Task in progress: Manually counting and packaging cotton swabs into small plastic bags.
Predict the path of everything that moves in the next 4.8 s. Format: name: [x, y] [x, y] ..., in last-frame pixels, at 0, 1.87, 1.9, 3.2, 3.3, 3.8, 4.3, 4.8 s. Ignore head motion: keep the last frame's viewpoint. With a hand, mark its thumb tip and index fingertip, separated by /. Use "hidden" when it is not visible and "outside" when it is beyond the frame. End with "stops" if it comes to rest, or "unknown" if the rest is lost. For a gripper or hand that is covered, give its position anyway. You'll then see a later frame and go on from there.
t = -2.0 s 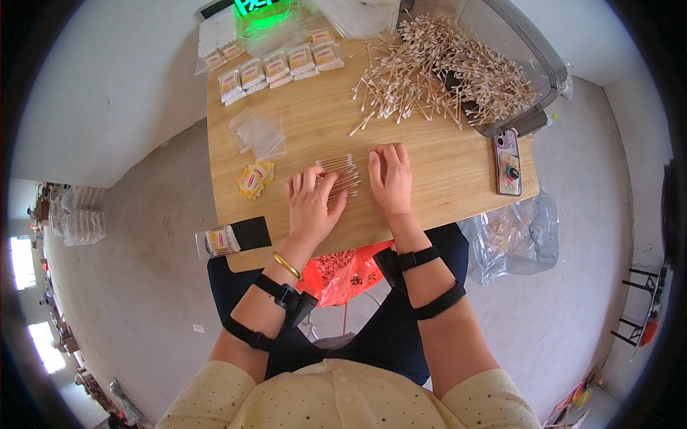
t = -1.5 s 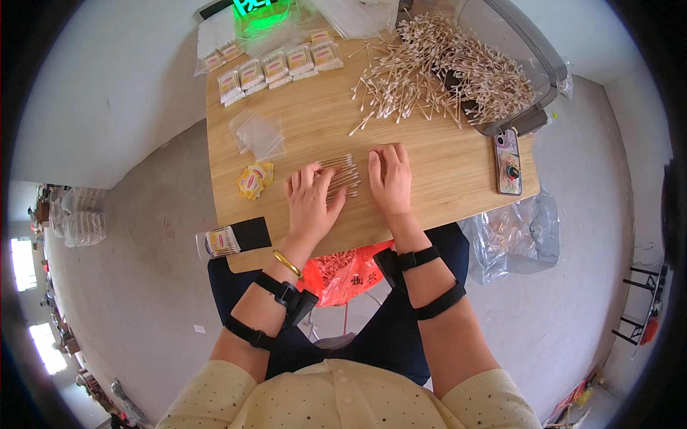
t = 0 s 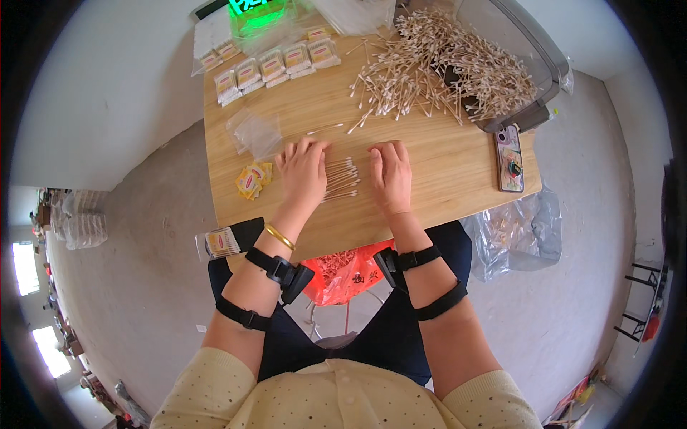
single cotton swab: hidden hidden hidden hidden hidden [333, 177] [318, 218] [296, 266]
left hand: [323, 153]/[326, 147] [347, 205]/[336, 162] [346, 204]/[334, 161] [333, 205]/[316, 173] [333, 208]/[321, 178] [335, 209]/[324, 182] [313, 212]/[316, 205] [292, 273]/[295, 264]
right hand: [375, 151]/[374, 151] [353, 210]/[364, 164] [352, 210]/[362, 164] [331, 206]/[342, 162] [334, 207]/[341, 163] [338, 177]/[335, 171] [316, 215]/[314, 214] [299, 274]/[301, 273]

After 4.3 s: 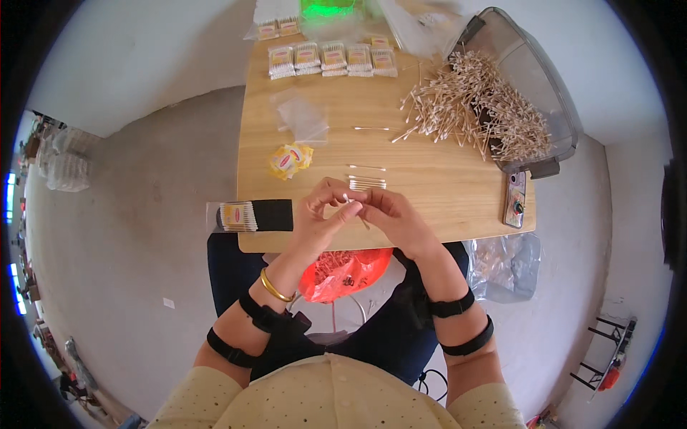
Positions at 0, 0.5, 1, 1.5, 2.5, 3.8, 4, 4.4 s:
single cotton swab: [356, 212] [344, 253] [349, 283] hidden hidden hidden hidden hidden
left hand: [356, 205]/[356, 200] [340, 259]/[343, 250] [342, 274]/[329, 229] [334, 246]/[327, 219] [333, 202]/[334, 195] [335, 202]/[335, 195] unknown
right hand: [356, 209]/[350, 208] [345, 262]/[344, 260] [348, 284]/[354, 275] [382, 136]/[384, 126] [368, 224]/[362, 203] [370, 210]/[367, 194] [370, 205]/[368, 189] [372, 200]/[368, 184]

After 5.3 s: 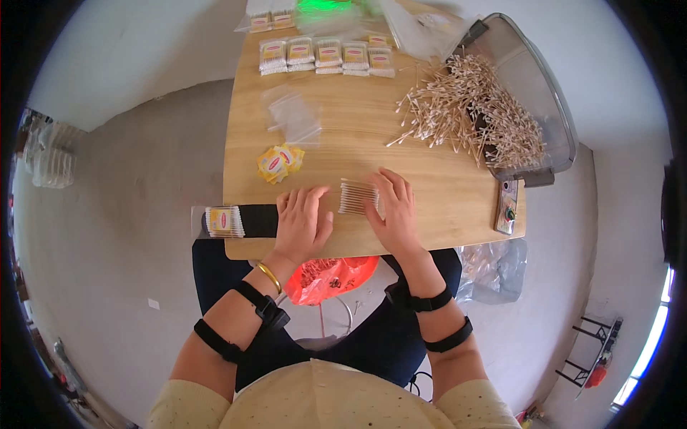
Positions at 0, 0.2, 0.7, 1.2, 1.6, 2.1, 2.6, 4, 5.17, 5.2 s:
row of cotton swabs: [359, 197] [358, 199] [356, 196] [355, 197] [355, 198] [351, 198] [299, 209] [250, 215] hidden hidden
left hand: [329, 214]/[324, 186] [352, 214]/[329, 167] [366, 216]/[352, 170] [357, 215]/[356, 180] [356, 215]/[356, 184] [358, 221]/[337, 175] [218, 217]/[193, 198] [207, 190]/[215, 206] [308, 209]/[300, 184] [319, 212]/[313, 184]
right hand: [366, 204]/[372, 175] [359, 225]/[384, 183] [344, 213]/[366, 175] [344, 212]/[365, 174] [343, 216]/[367, 179] [341, 214]/[367, 179] [294, 222]/[309, 185] [244, 240]/[265, 193] [401, 147]/[400, 130] [401, 144]/[400, 129]

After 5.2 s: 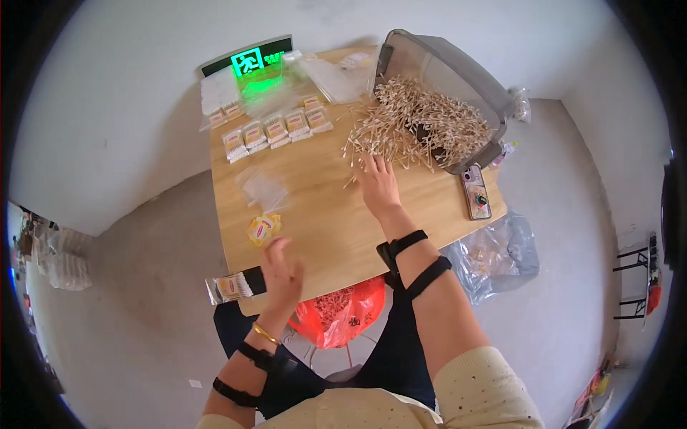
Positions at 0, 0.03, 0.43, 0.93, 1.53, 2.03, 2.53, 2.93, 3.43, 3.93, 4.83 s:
row of cotton swabs: hidden hidden hidden [331, 218] [331, 220] [340, 228] [344, 226] [343, 228] stops
left hand: [298, 260]/[285, 241] [307, 259]/[295, 238] [335, 255]/[318, 222] [346, 239]/[330, 210] [346, 248]/[327, 216] [344, 251]/[337, 223] [349, 240]/[337, 214] [343, 241]/[334, 216] [343, 242]/[337, 219] [338, 241]/[333, 218] [347, 241]/[328, 204]
right hand: [361, 184]/[355, 170] [360, 182]/[355, 169] [330, 218]/[331, 207] [364, 169]/[362, 166] [351, 201]/[351, 197] [355, 196]/[356, 194] [350, 174]/[349, 167] [360, 219]/[352, 210] [346, 150]/[346, 146] [332, 164]/[334, 163] [346, 210]/[342, 199]

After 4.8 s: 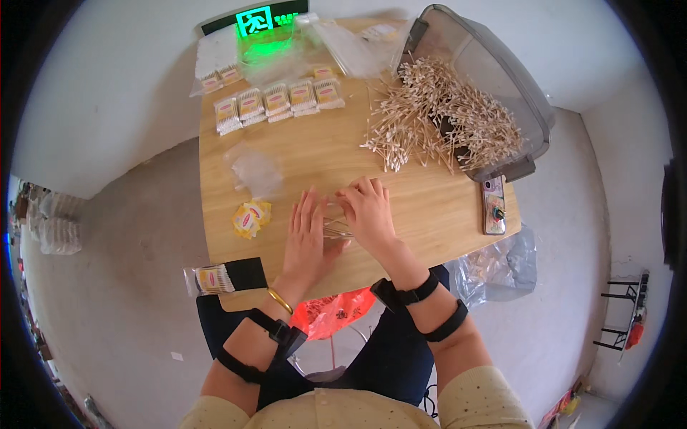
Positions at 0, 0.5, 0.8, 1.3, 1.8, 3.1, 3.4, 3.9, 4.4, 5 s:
left hand: [344, 239]/[327, 196] [346, 238]/[337, 203] [345, 238]/[337, 202] [345, 238]/[337, 203] [343, 238]/[327, 206] [329, 203]/[326, 201] [331, 207]/[328, 205] [345, 219]/[343, 196] [358, 237]/[350, 197] [349, 241]/[342, 207]
right hand: [347, 202]/[344, 190] [373, 146]/[373, 140] [375, 128]/[377, 124] [359, 149]/[357, 149] [329, 180]/[330, 173] [375, 176]/[379, 168] [372, 176]/[378, 172] [369, 190]/[370, 186] [381, 197]/[384, 192] [360, 189]/[360, 185]

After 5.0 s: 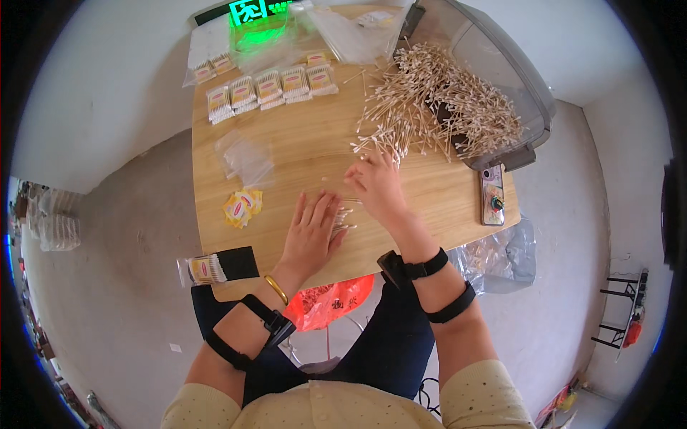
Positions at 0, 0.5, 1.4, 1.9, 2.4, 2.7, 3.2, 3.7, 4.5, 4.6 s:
row of cotton swabs: [338, 216] [331, 215] [326, 205] [326, 211] [320, 217] stops
left hand: [343, 230]/[336, 195] [336, 235]/[316, 189] [342, 227]/[321, 184] [340, 239]/[321, 194] [323, 238]/[293, 197] [327, 235]/[294, 196] [327, 225]/[312, 179] [341, 247]/[324, 201] [322, 236]/[291, 196] [325, 236]/[295, 195]
right hand: [354, 176]/[355, 172] [361, 201]/[357, 185] [365, 190]/[355, 179] [363, 192]/[355, 181] [338, 206]/[338, 184] [337, 207]/[336, 185] [356, 229]/[360, 205] [356, 232]/[357, 210] [323, 240]/[343, 196] [320, 237]/[338, 192]

